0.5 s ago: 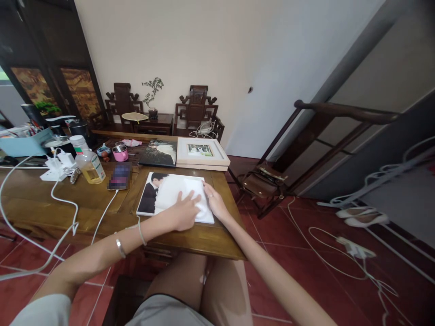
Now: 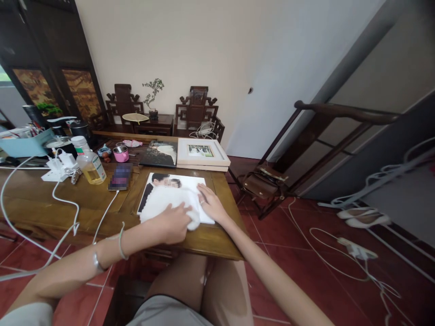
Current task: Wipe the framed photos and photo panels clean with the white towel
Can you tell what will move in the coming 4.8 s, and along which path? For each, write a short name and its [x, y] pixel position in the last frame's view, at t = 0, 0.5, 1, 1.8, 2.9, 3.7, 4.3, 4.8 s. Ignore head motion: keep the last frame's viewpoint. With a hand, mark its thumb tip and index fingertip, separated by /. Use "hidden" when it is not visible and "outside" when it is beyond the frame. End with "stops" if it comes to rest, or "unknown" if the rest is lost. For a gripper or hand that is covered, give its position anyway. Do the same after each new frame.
white towel: [170, 206] [185, 177] [167, 195] [169, 186] [170, 214] [149, 186] [145, 182] [143, 220]
left hand: [183, 225]/[187, 223] [196, 180]/[196, 183] [179, 214]/[184, 214] [181, 203]/[186, 201] [182, 243]/[186, 237] [158, 201]/[162, 204] [155, 192]/[158, 195] [148, 246]/[158, 249]

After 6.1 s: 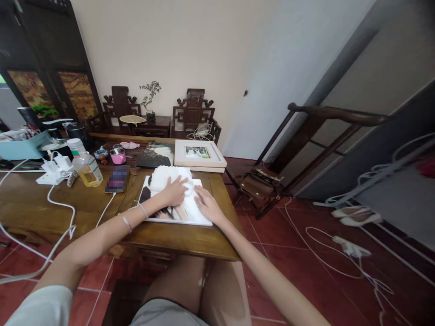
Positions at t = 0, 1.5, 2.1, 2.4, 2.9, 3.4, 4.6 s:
white towel: [171, 181] [132, 200] [113, 200] [110, 199] [123, 183] [159, 195] [148, 194]
white wedding photo panel with wooden stand: [175, 202] [175, 202] [171, 200] [177, 196] [175, 173] [191, 182] [178, 198]
left hand: [182, 194]/[186, 194] [137, 216]/[138, 224] [123, 210]/[115, 211] [122, 210]/[114, 212] [136, 210]/[137, 212] [174, 223]/[177, 218] [160, 214]/[160, 217]
right hand: [195, 198]/[191, 188] [165, 212]/[160, 199] [143, 214]/[131, 207] [150, 208]/[137, 209] [183, 159]/[187, 131] [214, 186]/[237, 179] [199, 206]/[209, 206]

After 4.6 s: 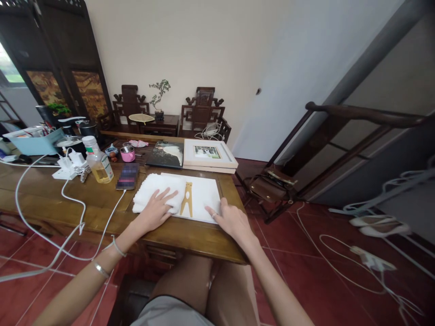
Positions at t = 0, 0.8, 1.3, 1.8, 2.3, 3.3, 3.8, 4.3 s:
white towel: [158, 192] [159, 196] [164, 177] [156, 209] [164, 174] [166, 174] [155, 208] [174, 178]
left hand: [170, 212]/[169, 215] [168, 216]/[171, 215] [171, 191]/[175, 190] [162, 230]/[169, 231] [172, 185]/[176, 186] [172, 184]/[176, 184] [161, 226]/[167, 229] [188, 189]/[191, 188]
right hand: [209, 206]/[220, 207] [203, 197]/[202, 189] stops

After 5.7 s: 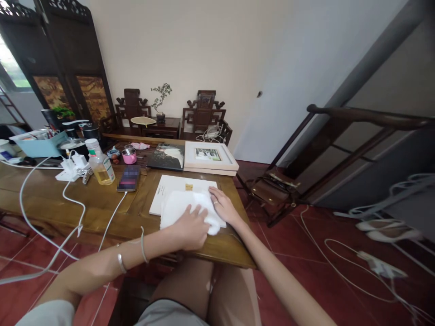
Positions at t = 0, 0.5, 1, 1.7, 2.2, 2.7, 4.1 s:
white towel: [190, 210] [200, 201] [186, 183] [181, 195] [182, 180] [182, 205] [159, 206]
left hand: [205, 235]/[206, 228] [215, 226]/[216, 222] [200, 190]/[202, 192] [194, 215]/[197, 210] [194, 194]/[198, 191] [198, 231]/[199, 227] [169, 226]/[173, 229]
right hand: [212, 196]/[205, 189] [221, 187]/[214, 183] [209, 198]/[203, 191] stops

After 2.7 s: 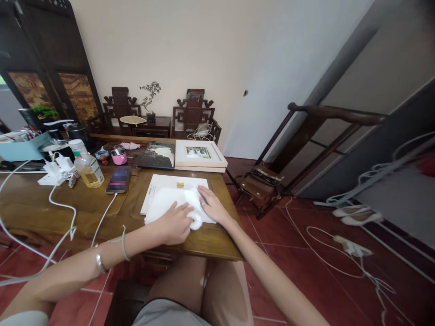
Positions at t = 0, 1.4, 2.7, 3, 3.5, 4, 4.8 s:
white towel: [173, 205] [150, 207] [152, 180] [168, 176] [172, 202] [176, 190] [186, 214]
left hand: [189, 228]/[190, 225] [161, 226]/[165, 229] [162, 188]/[160, 190] [181, 184]/[179, 185] [182, 223]/[188, 220] [188, 210]/[191, 207] [200, 241]/[200, 238]
right hand: [200, 198]/[195, 188] [197, 198]/[194, 188] [198, 198]/[195, 188] [198, 198]/[194, 188] [199, 198]/[195, 188] [201, 197]/[195, 188] [207, 187]/[199, 187]

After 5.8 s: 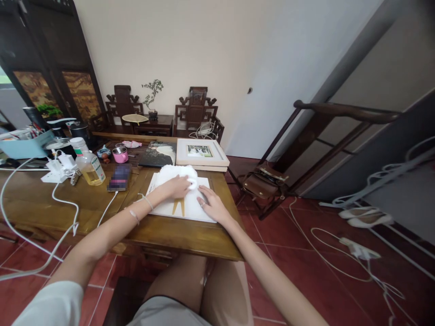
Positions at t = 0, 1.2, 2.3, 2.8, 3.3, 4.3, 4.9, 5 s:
white towel: [177, 177] [176, 205] [169, 177] [163, 211] [154, 181] [176, 179] [177, 189] [175, 202]
left hand: [189, 189]/[188, 188] [185, 228]/[191, 225] [179, 185]/[182, 187] [166, 238]/[180, 237] [158, 195]/[166, 197] [185, 189]/[192, 189] [187, 207]/[193, 205] [188, 224]/[194, 219]

